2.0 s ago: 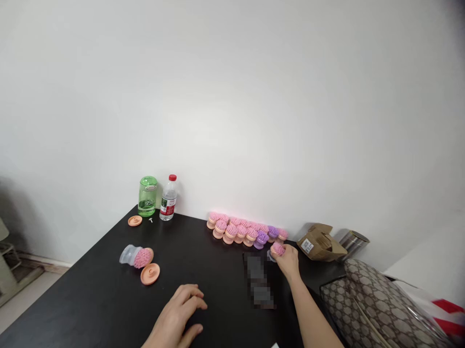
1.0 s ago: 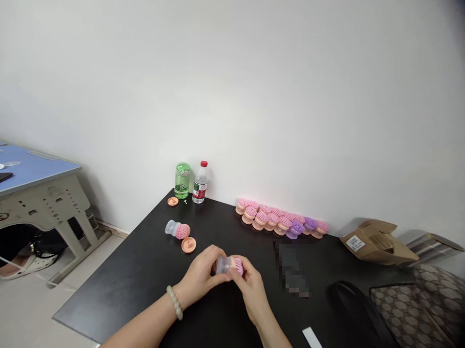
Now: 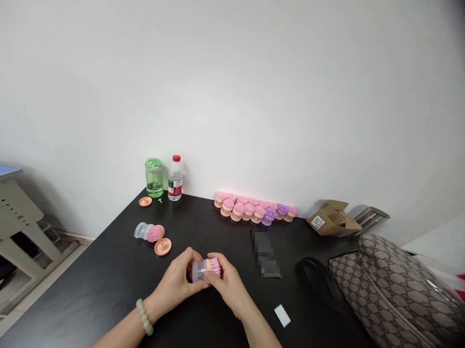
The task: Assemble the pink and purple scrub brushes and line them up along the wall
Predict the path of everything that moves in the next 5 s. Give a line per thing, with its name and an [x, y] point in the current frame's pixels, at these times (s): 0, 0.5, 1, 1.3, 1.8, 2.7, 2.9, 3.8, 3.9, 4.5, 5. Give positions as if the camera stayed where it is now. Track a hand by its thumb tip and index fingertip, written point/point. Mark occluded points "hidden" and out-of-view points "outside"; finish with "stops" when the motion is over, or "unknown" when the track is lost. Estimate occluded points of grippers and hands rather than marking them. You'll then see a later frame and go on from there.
pink bristle brush head: [214, 268] [213, 290] [220, 262] [204, 268] [202, 267] [199, 265] stops
clear plastic brush body: [199, 272] [193, 291] [194, 268] [191, 259] [203, 269] [187, 245] [163, 216] [152, 204] [155, 204] [205, 268] [204, 276]
round peach brush cap: [145, 201] [145, 201] [145, 201] [145, 201] [145, 201] [145, 201] [145, 201] [145, 204] [147, 205] [211, 253] [213, 258]
left hand: [207, 280]/[199, 267] [201, 265]/[199, 280] [195, 289]/[198, 261] [197, 270]/[195, 245] [207, 291]/[202, 259] [184, 250]/[187, 238] [162, 219]/[163, 214] [157, 206]/[151, 201] [160, 208]/[157, 203] [204, 292]/[209, 262] [206, 296]/[207, 264]
right hand: [207, 274]/[206, 257] [203, 301]/[204, 286] [215, 270]/[218, 250] [199, 280]/[203, 250] [201, 279]/[204, 255] [214, 265]/[212, 257] [211, 268]/[208, 262] [217, 262]/[215, 257] [219, 261]/[217, 256] [215, 258]/[210, 252] [215, 261]/[210, 254]

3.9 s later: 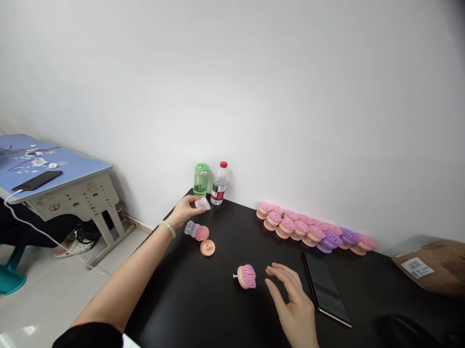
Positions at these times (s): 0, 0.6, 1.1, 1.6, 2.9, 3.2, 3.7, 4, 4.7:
clear plastic brush body: [203, 204] [256, 282] [254, 290] [246, 280] [250, 284] [245, 278] [212, 269] [214, 284] [217, 281]
round peach brush cap: [198, 204] [261, 267] [264, 274] [260, 283] [262, 285] [262, 295] [240, 304] [233, 312] [229, 301]
left hand: [210, 209]/[205, 203] [262, 310]/[263, 278] [262, 315]/[260, 278] [258, 303]/[249, 275] [257, 301]/[260, 278] [249, 270]/[247, 277] [207, 275]/[219, 260] [210, 293]/[219, 278] [207, 256]/[211, 237]
right hand: [270, 279]/[267, 272] [268, 275]/[260, 266] [269, 278]/[260, 268] [262, 294]/[259, 266] [260, 292]/[258, 269] [263, 299]/[262, 287] [244, 316]/[245, 310] [244, 326]/[232, 313] [229, 321]/[235, 264]

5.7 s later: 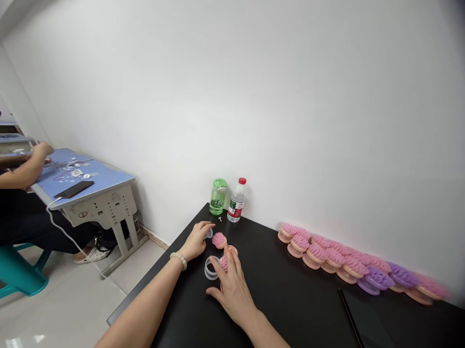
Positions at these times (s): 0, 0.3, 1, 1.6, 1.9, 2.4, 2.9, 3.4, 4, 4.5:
pink bristle brush head: [225, 263] [228, 264] [216, 275] [209, 275] [209, 275] [209, 272] [198, 256] stops
clear plastic brush body: [212, 268] [195, 279] stops
round peach brush cap: [233, 298] [229, 287] [218, 300] [218, 303] [218, 303] [212, 302] [201, 279] stops
clear plastic brush body: [209, 233] [206, 237] [204, 242] [207, 241] stops
round peach brush cap: [232, 250] [232, 250] [232, 250] [227, 254] [220, 251] stops
pink bristle brush head: [316, 252] [316, 252] [316, 252] [316, 252] [316, 252] [316, 252] [316, 252] [315, 251] [298, 314] [277, 308]
round peach brush cap: hidden hidden hidden hidden hidden hidden hidden [309, 262] [309, 289] [309, 333]
left hand: [200, 243]/[216, 226] [198, 245]/[211, 224] [221, 310]/[223, 262] [206, 235]/[207, 230] [205, 235]/[208, 229] [223, 341]/[220, 279] [200, 282]/[208, 254] [247, 316]/[263, 297] outside/[297, 293] [302, 325]/[286, 308]
right hand: [212, 289]/[210, 259] [228, 278]/[234, 253] [228, 283]/[216, 264] [224, 260]/[227, 238] [222, 256]/[225, 236] [224, 318]/[216, 283] [246, 284]/[241, 257] [313, 253]/[309, 241] [306, 327]/[305, 293] [299, 337]/[293, 308]

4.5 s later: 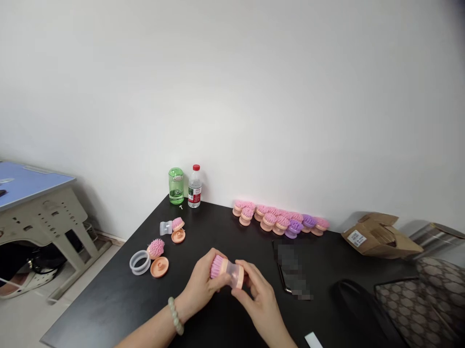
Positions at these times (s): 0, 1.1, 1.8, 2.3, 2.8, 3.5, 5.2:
pink bristle brush head: [219, 268] [210, 262] [209, 259] [217, 267] [205, 254] [206, 256] hidden
clear plastic brush body: [232, 275] [227, 268] [223, 266] [230, 279] [250, 272] [244, 275] [198, 260]
round peach brush cap: [240, 277] [241, 280] [177, 267] stops
left hand: [235, 273]/[228, 266] [224, 253]/[219, 268] [223, 258]/[218, 261] [232, 276]/[224, 266] [218, 253]/[213, 253] [210, 269]/[210, 249] [199, 258]/[199, 243]
right hand: [234, 283]/[233, 264] [247, 288]/[233, 290] [232, 283]/[237, 262] [232, 288]/[228, 269] [247, 279]/[248, 260] [250, 277]/[251, 255] [247, 218]/[251, 209]

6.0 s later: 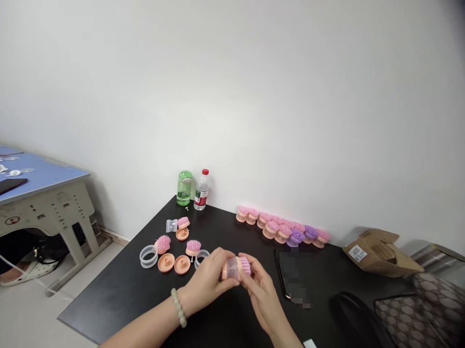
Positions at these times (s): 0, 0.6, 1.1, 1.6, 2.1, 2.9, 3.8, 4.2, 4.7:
pink bristle brush head: [243, 268] [247, 278] [246, 280] [256, 278] [246, 282] hidden [246, 283] [233, 297] [165, 292]
clear plastic brush body: [232, 269] [235, 277] [233, 279] [230, 269] [227, 266] [227, 277] [229, 282] [196, 286] [151, 291]
round peach brush cap: [225, 271] [226, 275] [224, 276] [221, 267] [233, 277] [243, 283] [257, 287] [243, 300] [179, 301]
left hand: [237, 281]/[236, 262] [239, 290]/[232, 272] [239, 297]/[231, 275] [230, 275]/[231, 264] [237, 280]/[230, 261] [231, 256]/[230, 278] [232, 306]/[245, 276] [235, 311]/[234, 292] [162, 306]/[172, 282]
right hand: [242, 267]/[238, 256] [243, 277]/[238, 264] [238, 290]/[237, 267] [250, 287]/[248, 268] [240, 287]/[243, 265] [249, 288]/[240, 283] [263, 301]/[249, 269] [243, 309]/[231, 290] [179, 312]/[173, 291]

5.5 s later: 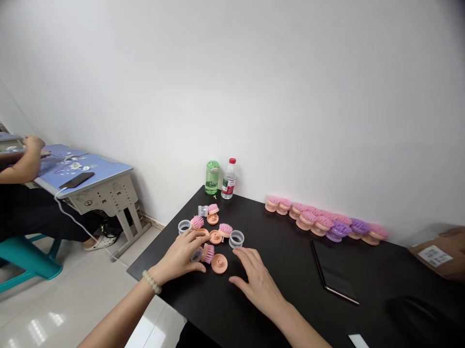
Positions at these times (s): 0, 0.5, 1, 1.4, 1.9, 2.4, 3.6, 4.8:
pink bristle brush head: [307, 217] [305, 216] [300, 224] [276, 252] [293, 266] [298, 269] [293, 272] [292, 256]
clear brush body with peach cap: hidden [301, 223] [297, 231] [267, 256] [276, 266] [281, 266] [278, 266] [281, 267]
left hand: [207, 271]/[213, 238] [284, 297]/[286, 284] [275, 284]/[284, 279] [263, 271]/[273, 247] [287, 278]/[290, 262] [289, 278]/[284, 260] [282, 259]/[275, 264] [293, 282]/[286, 259]
right hand: [233, 275]/[230, 253] [302, 220]/[303, 211] [294, 222]/[298, 218] [274, 256]/[269, 244] [291, 274]/[292, 251] [288, 260]/[283, 259] [285, 280]/[283, 261] [284, 286]/[285, 259]

